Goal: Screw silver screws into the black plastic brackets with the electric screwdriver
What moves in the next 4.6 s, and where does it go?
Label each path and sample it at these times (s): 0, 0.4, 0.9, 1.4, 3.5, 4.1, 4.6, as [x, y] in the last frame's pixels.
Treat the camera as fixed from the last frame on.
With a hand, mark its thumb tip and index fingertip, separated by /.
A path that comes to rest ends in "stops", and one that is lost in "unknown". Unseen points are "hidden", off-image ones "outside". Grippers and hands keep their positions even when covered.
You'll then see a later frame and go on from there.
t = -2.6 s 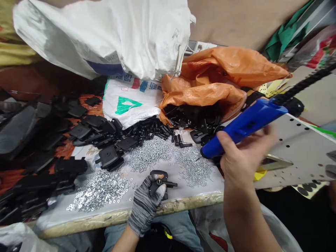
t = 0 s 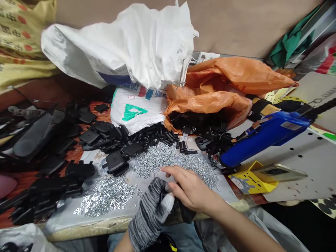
blue electric screwdriver: [265, 138] [265, 138] [265, 138] [265, 138] [203, 170] [224, 146] [246, 139]
black plastic bracket: [176, 198] [173, 206] [160, 197] [153, 191] [162, 193] [38, 192] hidden
left hand: [170, 194]/[172, 185] [168, 208]/[163, 204] [152, 198]/[152, 193] [154, 196]/[151, 183] [166, 189]/[162, 191] [57, 187]/[27, 186] [117, 171]/[112, 158]
right hand: [170, 183]/[162, 170] [171, 167]/[165, 162] [166, 167]/[161, 167] [152, 189]/[146, 176] [163, 179]/[167, 164] [211, 137]/[221, 129] [178, 146]/[177, 138]

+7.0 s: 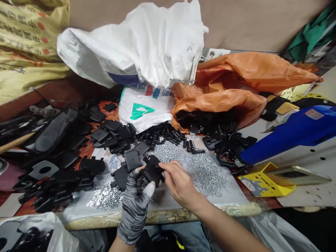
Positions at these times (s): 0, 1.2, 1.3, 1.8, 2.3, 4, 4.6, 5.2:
black plastic bracket: [152, 171] [160, 179] [161, 179] [168, 184] [168, 185] [182, 163] [184, 146] [187, 197]
left hand: [152, 182]/[146, 169] [163, 187]/[155, 176] [163, 187]/[155, 172] [173, 187]/[172, 181] [173, 187]/[172, 180] unknown
right hand: [166, 174]/[159, 163] [174, 186]/[164, 171] [174, 188]/[164, 173] [189, 170]/[184, 168] [187, 180]/[180, 172] [189, 145]/[187, 136] [179, 142]/[181, 137] [172, 178]/[165, 167]

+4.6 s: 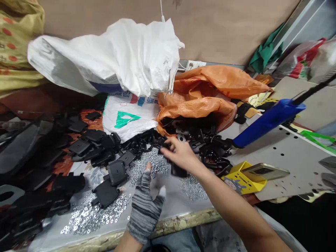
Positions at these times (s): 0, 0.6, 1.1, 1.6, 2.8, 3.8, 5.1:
blue electric screwdriver: [269, 121] [269, 121] [269, 121] [269, 121] [269, 121] [269, 121] [196, 192]
black plastic bracket: [169, 154] [172, 209] [157, 221] [152, 201] [113, 196] [171, 216] hidden
left hand: [160, 185]/[153, 167] [161, 197]/[162, 191] [148, 206]/[148, 207] [150, 201]/[147, 193] [116, 195]/[109, 185] [164, 208]/[163, 205] unknown
right hand: [164, 151]/[166, 145] [156, 191]/[150, 179] [164, 188]/[156, 190] [160, 181]/[155, 181] [143, 207]/[141, 206] [181, 186]/[182, 169] [151, 194]/[157, 194]

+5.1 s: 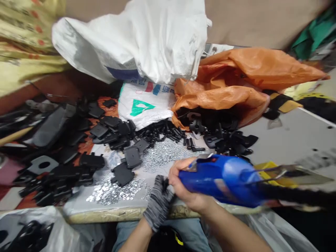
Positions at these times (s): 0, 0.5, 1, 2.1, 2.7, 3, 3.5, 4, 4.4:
blue electric screwdriver: [219, 179] [234, 145] [268, 126] [268, 126] [268, 126] [268, 126] [268, 126] [243, 141] [237, 149]
black plastic bracket: hidden hidden [114, 140] [156, 163] [162, 181] [171, 185] [172, 182] stops
right hand: [170, 176]/[176, 177] [220, 136]/[230, 128] unknown

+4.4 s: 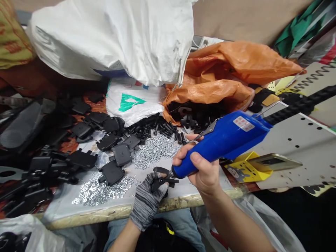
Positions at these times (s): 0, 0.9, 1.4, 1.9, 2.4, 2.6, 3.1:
blue electric screwdriver: [222, 142] [207, 147] [251, 122] stops
black plastic bracket: [162, 179] [164, 180] [177, 145] [162, 147] [176, 186] [176, 186] [156, 181]
left hand: [166, 182]/[165, 176] [168, 183]/[161, 172] [161, 165]/[166, 161] unknown
right hand: [189, 153]/[191, 138] [180, 156]/[181, 145] [183, 132]/[182, 125] [173, 150]/[170, 143] [163, 170]/[156, 151] [176, 166]/[168, 147] [173, 161]/[168, 161]

